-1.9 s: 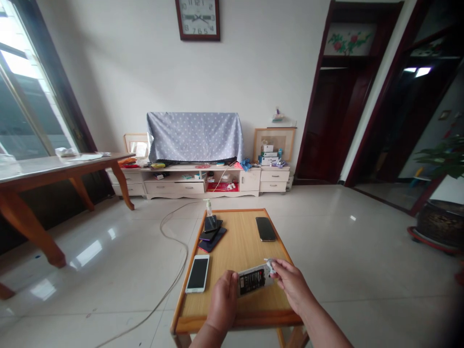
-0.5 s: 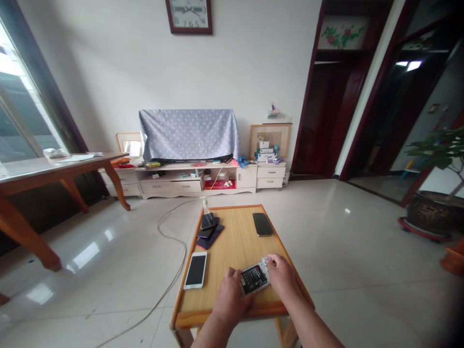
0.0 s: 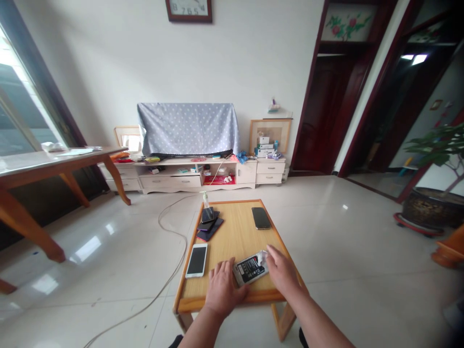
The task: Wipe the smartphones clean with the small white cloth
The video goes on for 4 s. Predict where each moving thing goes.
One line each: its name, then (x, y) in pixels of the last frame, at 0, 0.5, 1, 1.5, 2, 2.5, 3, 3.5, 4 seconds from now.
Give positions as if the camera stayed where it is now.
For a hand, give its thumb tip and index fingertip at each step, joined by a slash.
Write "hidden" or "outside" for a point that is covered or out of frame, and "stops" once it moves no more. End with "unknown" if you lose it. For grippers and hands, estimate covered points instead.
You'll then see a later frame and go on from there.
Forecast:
small white cloth: (262, 258) (254, 261) (256, 256) (250, 258) (255, 253) (259, 252) (264, 256) (269, 258) (263, 263)
right hand: (268, 255)/(266, 246) (248, 269)/(250, 258) (253, 266)/(252, 256) (251, 263)/(251, 251) (252, 262)/(252, 251) (256, 262)/(257, 252) (262, 265)/(266, 255) (265, 269)/(270, 258) (264, 272)/(266, 261)

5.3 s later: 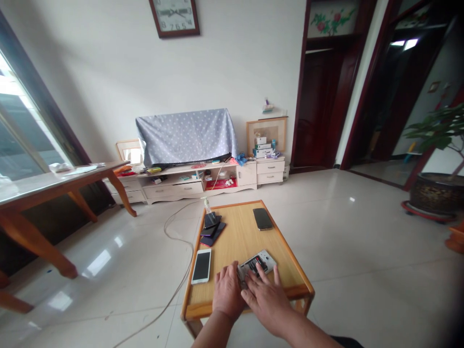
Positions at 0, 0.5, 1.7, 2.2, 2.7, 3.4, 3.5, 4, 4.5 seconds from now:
white smartphone with exposed battery: (255, 268) (257, 267) (258, 268) (260, 267) (262, 265) (260, 254) (261, 254) (262, 251) (256, 252)
small white cloth: (246, 279) (248, 276) (274, 275) (277, 258) (274, 255) (273, 247) (273, 246) (250, 254) (253, 256)
left hand: (243, 287)/(239, 266) (247, 288)/(242, 271) (250, 287)/(244, 270) (255, 287)/(247, 268) (256, 281)/(252, 271) (245, 257)/(246, 264) (249, 259)/(248, 260) (251, 265)/(252, 265) (247, 266)/(249, 268)
right hand: (246, 289)/(242, 277) (250, 285)/(247, 275) (281, 271)/(278, 274) (281, 257)/(277, 256) (275, 255)/(275, 257) (272, 240)/(271, 245) (272, 240)/(272, 245) (252, 258)/(245, 255) (253, 250)/(251, 250)

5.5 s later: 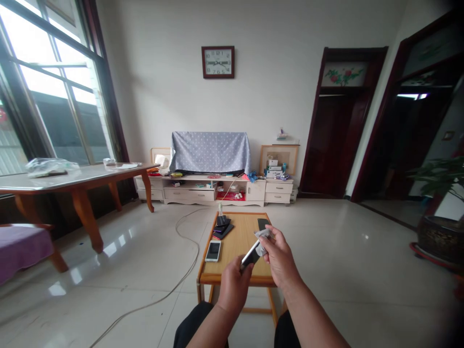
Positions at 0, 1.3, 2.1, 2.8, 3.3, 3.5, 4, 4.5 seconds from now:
white smartphone with exposed battery: (253, 252) (248, 269) (259, 275) (263, 287) (267, 294) (273, 289) (275, 289) (266, 314)
small white cloth: (262, 241) (268, 260) (283, 271) (289, 280) (287, 277) (268, 290) (301, 273) (290, 303)
left hand: (251, 267)/(250, 265) (234, 286)/(239, 271) (253, 302)/(251, 275) (257, 306)/(250, 275) (264, 313)/(259, 281) (263, 305)/(263, 281) (278, 317)/(270, 290) (256, 295)/(278, 314)
right hand: (262, 237)/(268, 228) (263, 262)/(264, 264) (280, 274)/(277, 274) (284, 284)/(285, 281) (289, 282)/(283, 273) (274, 302)/(264, 290) (303, 275)/(293, 263) (291, 295)/(282, 291)

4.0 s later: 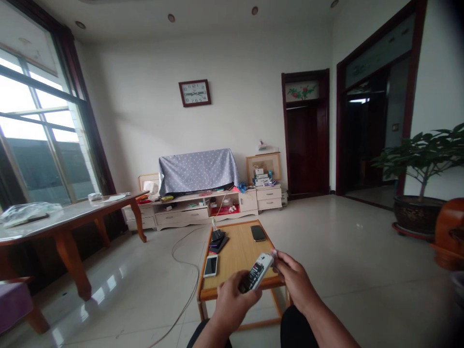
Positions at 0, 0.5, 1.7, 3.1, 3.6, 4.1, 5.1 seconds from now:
white smartphone with exposed battery: (255, 275) (249, 296) (253, 289) (246, 289) (243, 287) (245, 287) (254, 288)
small white cloth: (276, 258) (269, 283) (256, 290) (250, 267) (250, 264) (252, 269) (267, 268)
left hand: (258, 294)/(253, 277) (239, 281)/(260, 295) (251, 305)/(244, 278) (248, 301)/(237, 275) (245, 301)/(231, 273) (245, 299)/(233, 274) (250, 303)/(240, 274)
right hand: (275, 258)/(271, 252) (267, 276)/(263, 276) (261, 289)/(255, 282) (254, 275)/(248, 266) (256, 269)/(251, 266) (258, 273)/(255, 274) (267, 258)/(267, 262)

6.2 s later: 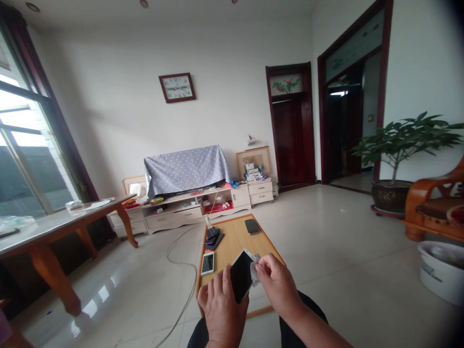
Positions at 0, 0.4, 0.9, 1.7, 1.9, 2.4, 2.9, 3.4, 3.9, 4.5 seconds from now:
white smartphone with exposed battery: (241, 276) (242, 276) (243, 274) (240, 268) (240, 267) (241, 269) (246, 277) (243, 286) (241, 290) (251, 294)
small white cloth: (255, 270) (258, 270) (259, 270) (257, 257) (249, 276) (253, 268) (252, 259) (244, 266) (240, 268) (255, 273)
left hand: (240, 288)/(229, 266) (240, 288)/(230, 266) (242, 284)/(230, 263) (240, 284)/(228, 263) (239, 284)/(228, 262) (239, 286)/(228, 262) (244, 293)/(235, 266) (242, 294)/(236, 270) (242, 299)/(236, 271) (237, 298)/(250, 272)
right hand: (260, 265)/(262, 270) (261, 261)/(264, 267) (261, 259)/(264, 265) (257, 256)/(262, 262) (250, 266)/(257, 273) (253, 262)/(262, 269) (255, 260)/(256, 265) (247, 265)/(248, 271) (243, 267)/(243, 273) (252, 279)/(256, 283)

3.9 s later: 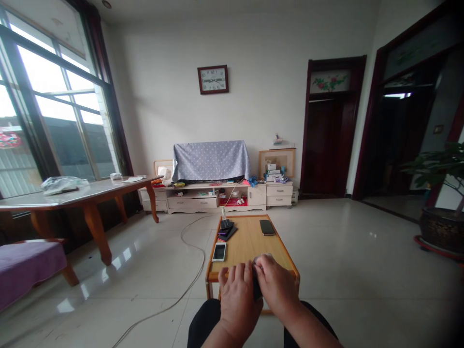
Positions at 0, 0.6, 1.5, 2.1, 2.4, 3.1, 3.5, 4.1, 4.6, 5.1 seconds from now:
white smartphone with exposed battery: (256, 283) (267, 290) (272, 262) (267, 266) (269, 269) (264, 278) (264, 277) (263, 272) (267, 282) (264, 270)
small white cloth: (257, 262) (273, 272) (281, 280) (296, 254) (282, 264) (272, 266) (270, 258) (262, 263) (267, 255) (282, 264)
left hand: (256, 293)/(253, 265) (253, 290)/(269, 269) (266, 288)/(258, 249) (262, 283)/(255, 253) (266, 286)/(257, 253) (265, 292)/(254, 263) (263, 290)/(255, 262) (255, 288)/(256, 265) (264, 296)/(263, 266) (260, 288)/(253, 257)
right hand: (261, 263)/(260, 268) (270, 277)/(274, 281) (280, 260)/(283, 272) (301, 252)/(299, 253) (288, 258)/(286, 263) (274, 294)/(271, 270) (270, 282)/(267, 259) (265, 290)/(257, 267) (274, 267)/(263, 254) (285, 263)/(283, 258)

